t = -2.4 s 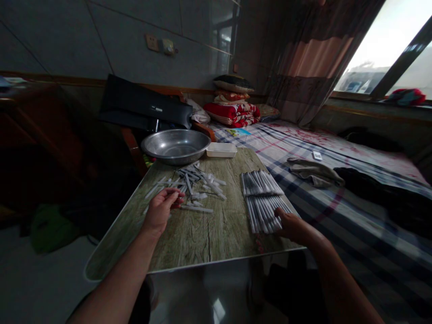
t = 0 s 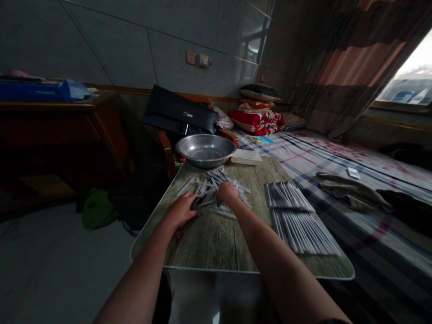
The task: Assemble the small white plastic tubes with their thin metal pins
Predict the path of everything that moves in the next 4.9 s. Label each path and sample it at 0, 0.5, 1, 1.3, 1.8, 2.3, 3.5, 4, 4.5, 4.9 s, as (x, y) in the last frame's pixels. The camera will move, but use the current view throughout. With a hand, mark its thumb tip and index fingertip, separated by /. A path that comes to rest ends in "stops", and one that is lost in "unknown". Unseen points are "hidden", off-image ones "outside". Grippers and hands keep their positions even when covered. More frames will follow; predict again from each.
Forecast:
white plastic pen tube: hidden (211, 194) (209, 197) (208, 193) (206, 195) (205, 195) (197, 191) (199, 190) (200, 190) (203, 192)
thin metal pin: hidden hidden (236, 197) (235, 197) (228, 201) (223, 200) hidden hidden hidden hidden
left hand: (198, 213)/(201, 198) (212, 200)/(216, 189) (207, 189)/(210, 194) (207, 192)/(206, 192) (203, 193)/(205, 193) (207, 193)/(206, 193) (192, 189)/(195, 189) (193, 189)/(196, 188) (195, 189)/(197, 188) (199, 190)/(202, 189)
right hand: (219, 193)/(221, 191) (217, 204)/(217, 203) (243, 200)/(241, 201) (242, 202)/(240, 203) (238, 208)/(236, 205) (232, 204)/(232, 200) (230, 186)/(224, 184) (228, 185)/(222, 183) (226, 187)/(224, 189) (225, 190)/(222, 188)

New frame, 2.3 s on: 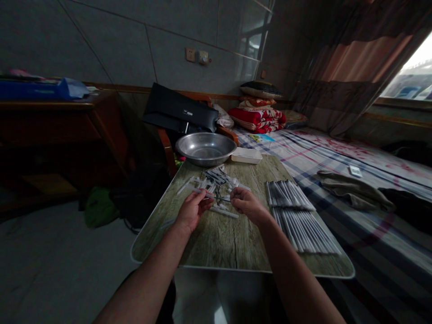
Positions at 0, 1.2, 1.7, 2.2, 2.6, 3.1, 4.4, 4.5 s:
white plastic pen tube: (205, 194) (196, 190) (198, 189) (200, 189) (203, 191) (204, 191) (222, 198) (223, 198)
left hand: (206, 192)/(205, 192) (192, 188)/(194, 188) (193, 188)/(195, 187) (194, 188)/(197, 187) (199, 189)/(202, 188) (200, 190)/(203, 189) (226, 196)/(221, 195) (226, 197)/(222, 196)
right hand: (231, 203)/(232, 199) (230, 185)/(224, 183) (228, 184)/(222, 182) (226, 186)/(224, 187) (225, 189)/(222, 186) (227, 196)/(224, 193) (235, 203)/(230, 205) (235, 204)/(231, 205)

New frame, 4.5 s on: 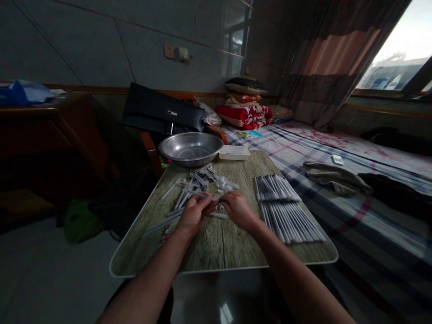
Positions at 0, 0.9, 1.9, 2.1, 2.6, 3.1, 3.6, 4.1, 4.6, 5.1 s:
white plastic pen tube: (209, 198) (209, 198) (209, 199) (209, 199) (202, 197) (200, 197) (210, 199) (214, 201) (220, 207) (223, 210)
short translucent tube cap: hidden hidden hidden hidden hidden (220, 205) (224, 204) (232, 198) (233, 201) (237, 207)
left hand: (212, 197)/(208, 196) (214, 200)/(211, 197) (214, 201)/(211, 199) (214, 200)/(210, 198) (207, 197)/(205, 194) (203, 193)/(206, 195) (217, 199)/(218, 200) (218, 203)/(221, 203) (220, 210)/(224, 209) (225, 214)/(227, 218)
right hand: (222, 203)/(218, 205) (222, 203)/(224, 207) (223, 198)/(223, 211) (219, 203)/(224, 206) (229, 196)/(226, 202) (228, 206)/(222, 202) (229, 208)/(223, 207) (234, 201)/(230, 200) (239, 197)/(232, 198) (237, 199)/(235, 206)

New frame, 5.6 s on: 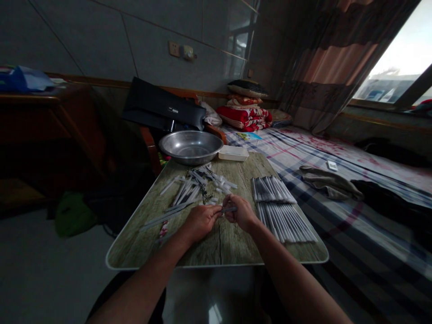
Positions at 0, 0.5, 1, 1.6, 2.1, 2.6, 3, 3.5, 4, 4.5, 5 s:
white plastic pen tube: (221, 210) (222, 209) (232, 212) (297, 229) (289, 223) hidden hidden hidden hidden hidden hidden
white plastic pen tube: hidden hidden hidden hidden (189, 192) (183, 188) (175, 186) (192, 194) (187, 195) (191, 194) (192, 192)
thin metal pin: hidden hidden hidden hidden hidden hidden hidden hidden (203, 185) (214, 188) (209, 191)
left hand: (221, 214)/(225, 214) (222, 214)/(223, 215) (221, 214)/(222, 205) (209, 205)/(212, 201) (194, 192)/(196, 190) (185, 186)/(188, 185) (177, 183)/(179, 182) (197, 193)/(199, 191) (183, 186)/(184, 190) (189, 190)/(191, 191) (190, 190)/(193, 189)
right hand: (231, 195)/(226, 204) (229, 196)/(226, 204) (249, 220)/(245, 220) (297, 228)/(302, 235) (283, 215)/(290, 223) (227, 211)/(224, 215) (215, 210)/(214, 211) (200, 200)/(199, 200) (204, 191)/(204, 190) (222, 185)/(223, 185) (215, 192)/(216, 190)

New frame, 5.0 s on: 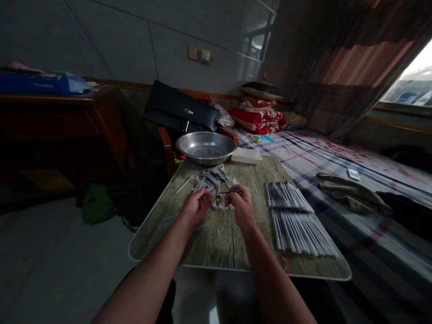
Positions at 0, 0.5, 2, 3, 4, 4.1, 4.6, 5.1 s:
white plastic pen tube: (207, 193) (212, 194) (229, 204) stops
left hand: (205, 190)/(208, 189) (212, 190)/(214, 190) (227, 197)/(227, 196) stops
right hand: (231, 194)/(231, 193) (225, 189)/(221, 186) (242, 207)/(245, 204) (244, 206)/(242, 202) (242, 205)/(244, 203) (241, 205)/(244, 207) (244, 201)/(243, 214) (243, 204)/(243, 209)

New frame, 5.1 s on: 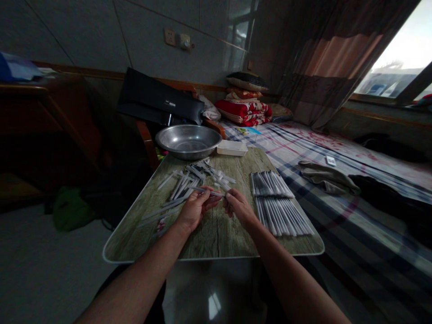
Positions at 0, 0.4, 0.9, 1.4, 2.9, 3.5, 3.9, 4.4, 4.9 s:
white plastic pen tube: (212, 193) (210, 193) (200, 188) (212, 196) (217, 202) (217, 204) (223, 212) (227, 215) (296, 222)
short translucent tube cap: hidden hidden hidden (232, 188) (226, 198) (226, 203) hidden hidden hidden
left hand: (211, 191)/(211, 191) (212, 191)/(210, 191) (201, 185)/(205, 188) (214, 200)/(217, 200) (220, 206)/(226, 201) (214, 206)/(215, 205) (220, 214)/(221, 212) (221, 214)/(224, 211) (217, 203)/(220, 197)
right hand: (225, 195)/(226, 200) (225, 197)/(227, 203) (223, 205)/(217, 203) (235, 190)/(232, 188) (233, 188)/(219, 202) (225, 202)/(225, 204) (230, 215)/(227, 216) (232, 220)/(231, 222) (300, 221)/(301, 228)

